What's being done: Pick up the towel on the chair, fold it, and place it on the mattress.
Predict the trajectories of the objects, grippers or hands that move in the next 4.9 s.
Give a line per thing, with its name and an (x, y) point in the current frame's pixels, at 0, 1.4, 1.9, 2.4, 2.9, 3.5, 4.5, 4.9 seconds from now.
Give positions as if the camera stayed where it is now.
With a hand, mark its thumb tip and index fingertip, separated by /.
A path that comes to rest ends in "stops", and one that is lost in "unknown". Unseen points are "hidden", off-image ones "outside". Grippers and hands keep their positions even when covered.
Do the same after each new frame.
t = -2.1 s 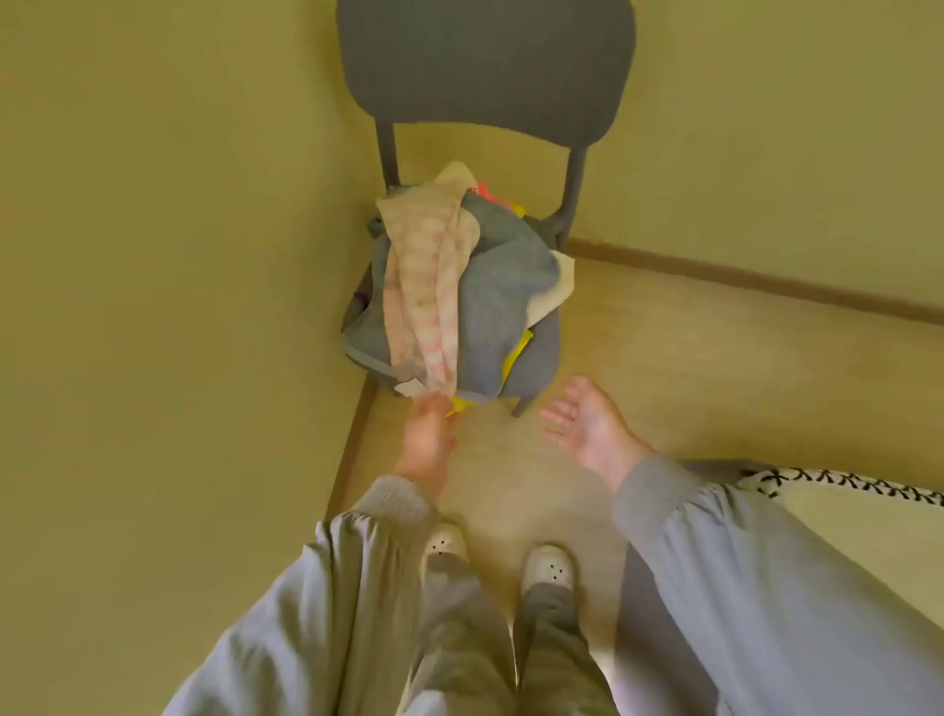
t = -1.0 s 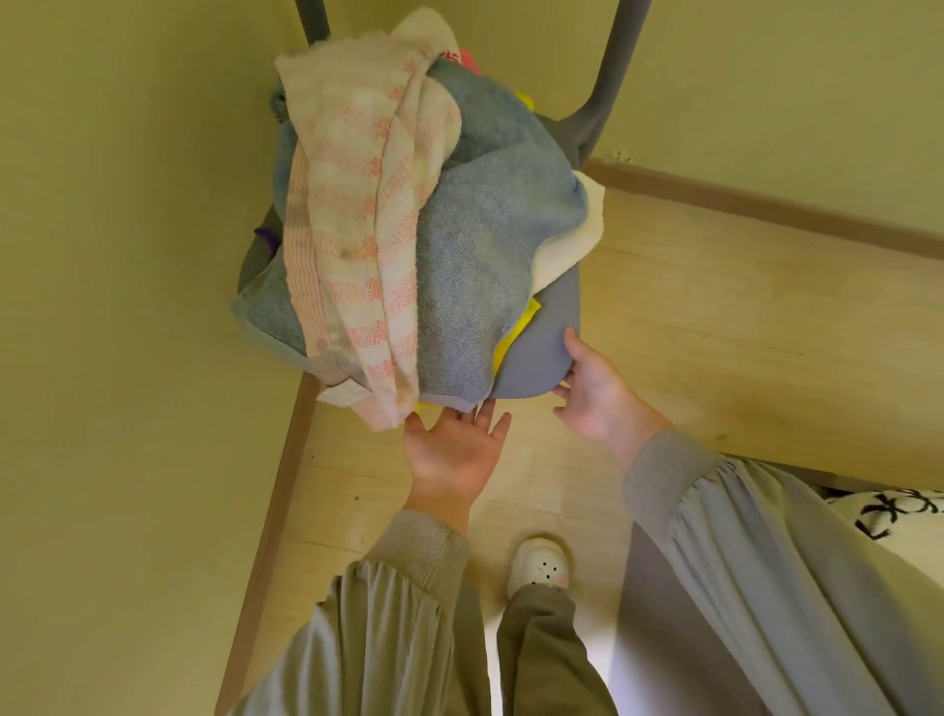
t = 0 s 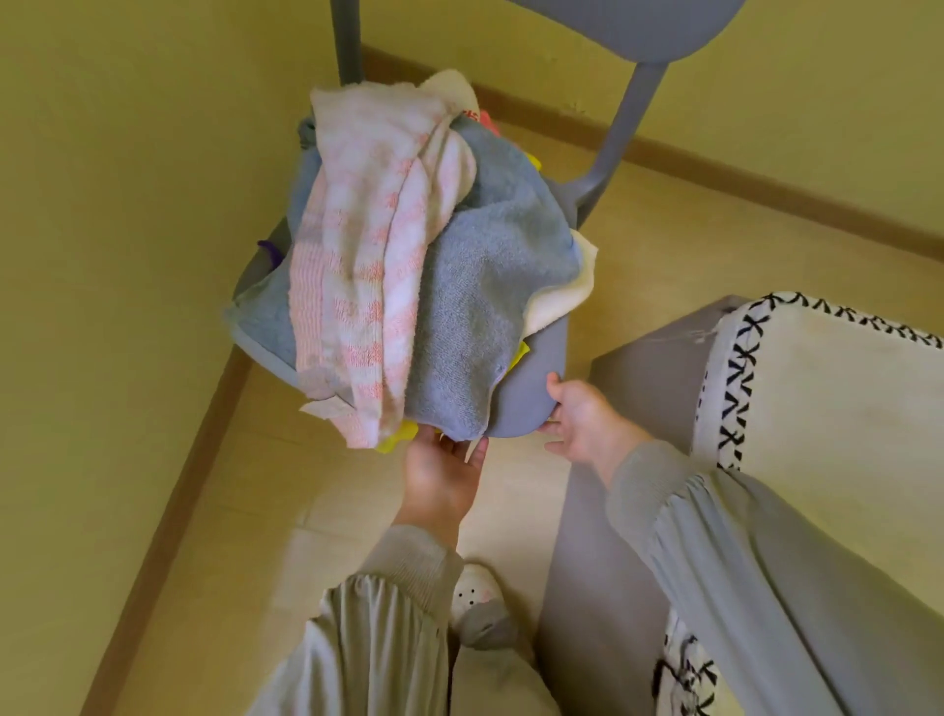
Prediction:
pink and white striped towel: (369, 251) (468, 516) (479, 510) (565, 623) outside hidden outside outside
gray plastic chair: (457, 185) (529, 375) stops
left hand: (441, 413)/(453, 393) outside/(600, 706) (491, 655)/(498, 691) unknown
right hand: (544, 375)/(531, 389) (698, 601)/(681, 612) (583, 619)/(563, 536) outside/(893, 685) unknown

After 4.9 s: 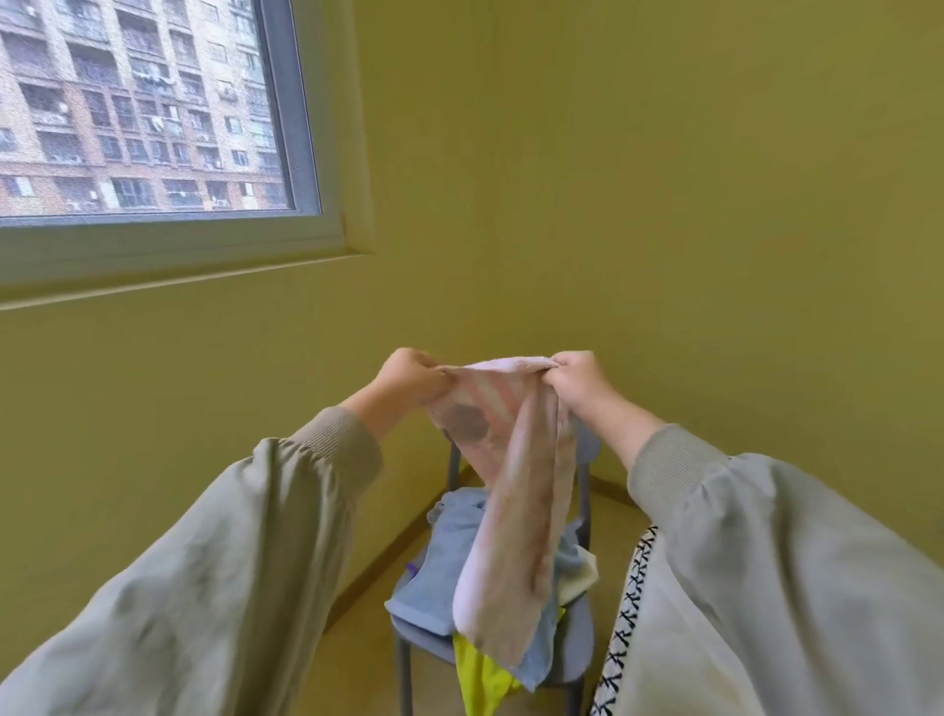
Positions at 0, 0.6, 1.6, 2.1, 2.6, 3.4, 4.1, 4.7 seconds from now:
pink and white striped towel: (516, 487) (506, 498) outside outside outside outside (385, 708) (320, 628)
left hand: (446, 381)/(454, 390) (489, 399)/(477, 405) (468, 514)/(483, 521) (421, 583)/(434, 577) (361, 691)/(371, 682) outside outside (328, 600)/(329, 620)
right hand: (552, 382)/(554, 379) (527, 354)/(524, 365) (523, 501)/(517, 505) (459, 556)/(453, 547) (388, 673)/(378, 665) outside (395, 715)/outside (358, 565)/(354, 566)

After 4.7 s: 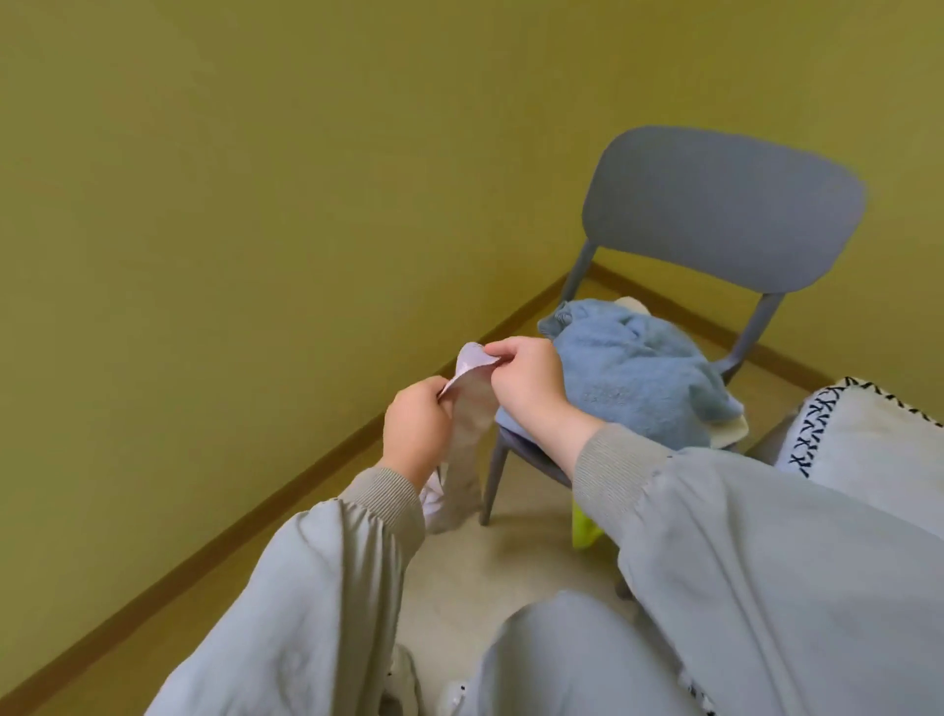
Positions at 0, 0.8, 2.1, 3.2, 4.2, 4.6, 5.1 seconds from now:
pink and white striped towel: (465, 435) (617, 299) outside (932, 505) (943, 492) (926, 491) outside
left hand: (443, 391)/(448, 415) (619, 55)/(621, 99) outside (848, 331)/(856, 329) (787, 467)/(795, 443) (801, 497)/(809, 489) (855, 518)/(856, 515)
right hand: (490, 357)/(480, 358) outside/(811, 9) outside outside outside outside outside

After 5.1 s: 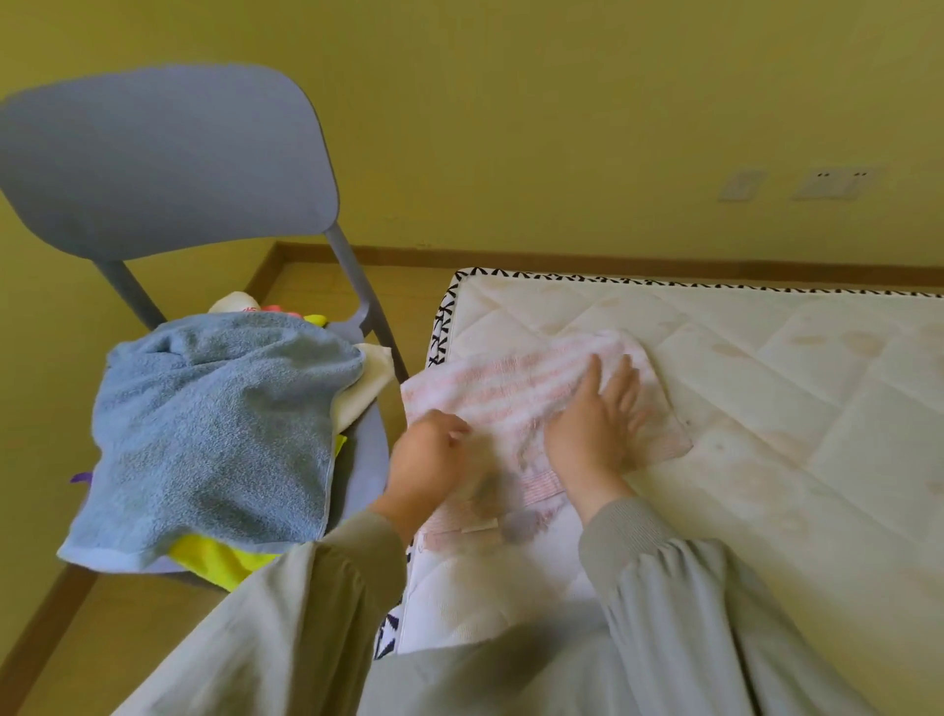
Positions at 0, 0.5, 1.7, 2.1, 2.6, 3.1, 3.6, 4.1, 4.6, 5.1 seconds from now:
pink and white striped towel: (524, 421) (525, 412) (508, 422) (512, 419) (511, 412) (502, 413) (497, 415) (499, 434) (522, 421) (522, 423)
left hand: (460, 435)/(469, 426) (411, 396)/(407, 401) (507, 414)/(495, 374) (509, 414)/(495, 374) (509, 440)/(498, 393) (452, 505)/(458, 468) (383, 503)/(399, 507) (423, 498)/(430, 502) (505, 458)/(492, 433) (415, 416)/(400, 385)
right hand: (570, 416)/(598, 353) (523, 425)/(560, 381) (586, 340)/(575, 332) (570, 353)/(584, 326) (551, 391)/(567, 359) (503, 483)/(496, 441) (511, 468)/(503, 474) (509, 482)/(509, 496) (609, 428)/(631, 414) (621, 431)/(645, 403)

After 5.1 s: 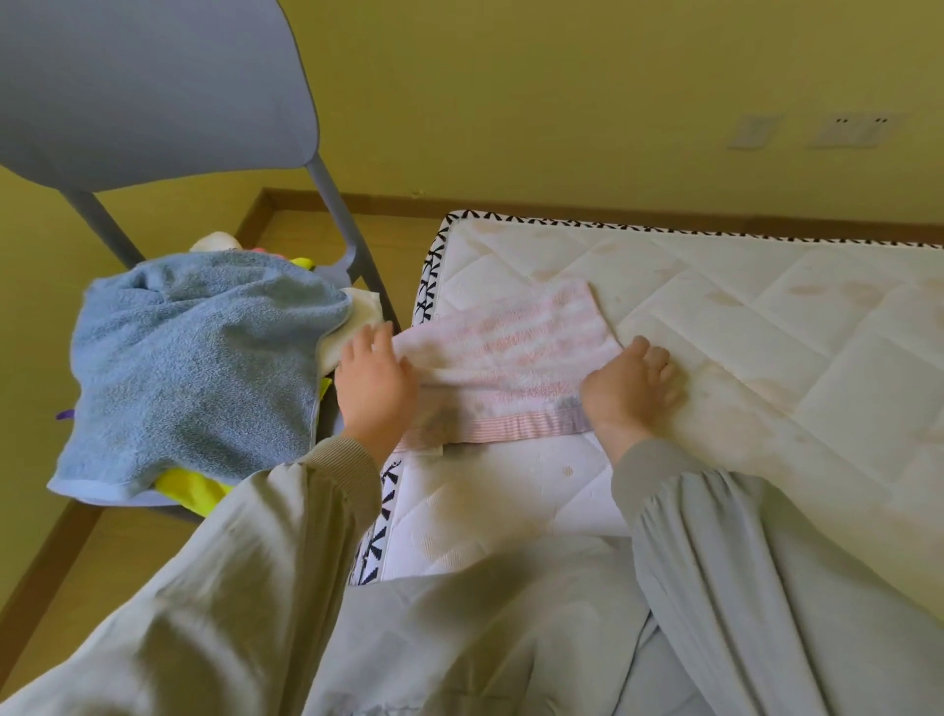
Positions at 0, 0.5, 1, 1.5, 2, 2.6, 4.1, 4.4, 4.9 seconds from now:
pink and white striped towel: (509, 366) (499, 364) (490, 365) (487, 367) (490, 363) (510, 356) (502, 356) stops
left hand: (399, 357)/(385, 326) (364, 341)/(344, 327) (368, 313)/(361, 264) (444, 362)/(442, 342) (463, 365)/(454, 327) (490, 386)/(495, 345) (459, 393)/(453, 350) (448, 390)/(431, 348) (399, 367)/(403, 368)
right hand: (608, 375)/(634, 347) (481, 380)/(494, 347) (496, 350)/(521, 324) (505, 317)/(505, 278) (490, 294)/(501, 267) (590, 316)/(622, 318) (496, 369)/(503, 329) (497, 377)/(500, 326) (485, 380)/(488, 339)

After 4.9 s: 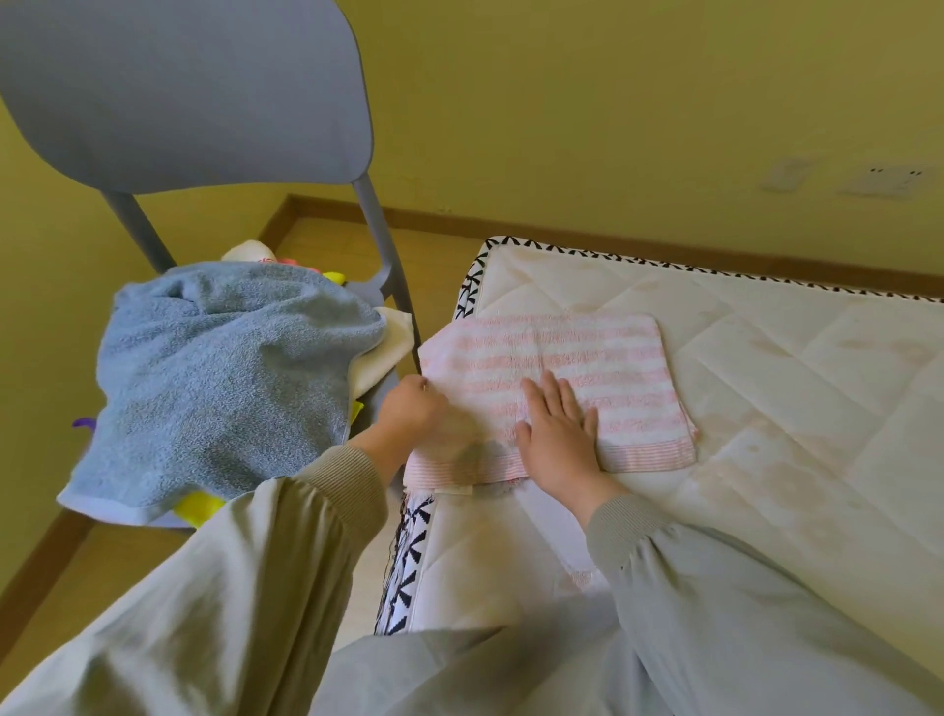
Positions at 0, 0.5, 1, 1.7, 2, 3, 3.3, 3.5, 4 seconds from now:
pink and white striped towel: (543, 391) (542, 392) (558, 393) (583, 380) (518, 330) (273, 621) (328, 455) (365, 417) (422, 410)
left hand: (436, 396)/(440, 397) (431, 426)/(413, 400) (431, 390)/(452, 393) (453, 380)/(438, 389) (436, 255)/(419, 289) unknown
right hand: (524, 416)/(528, 373) (515, 420)/(513, 380) (462, 487)/(465, 418) (500, 367)/(532, 394) (537, 259)/(597, 279) unknown

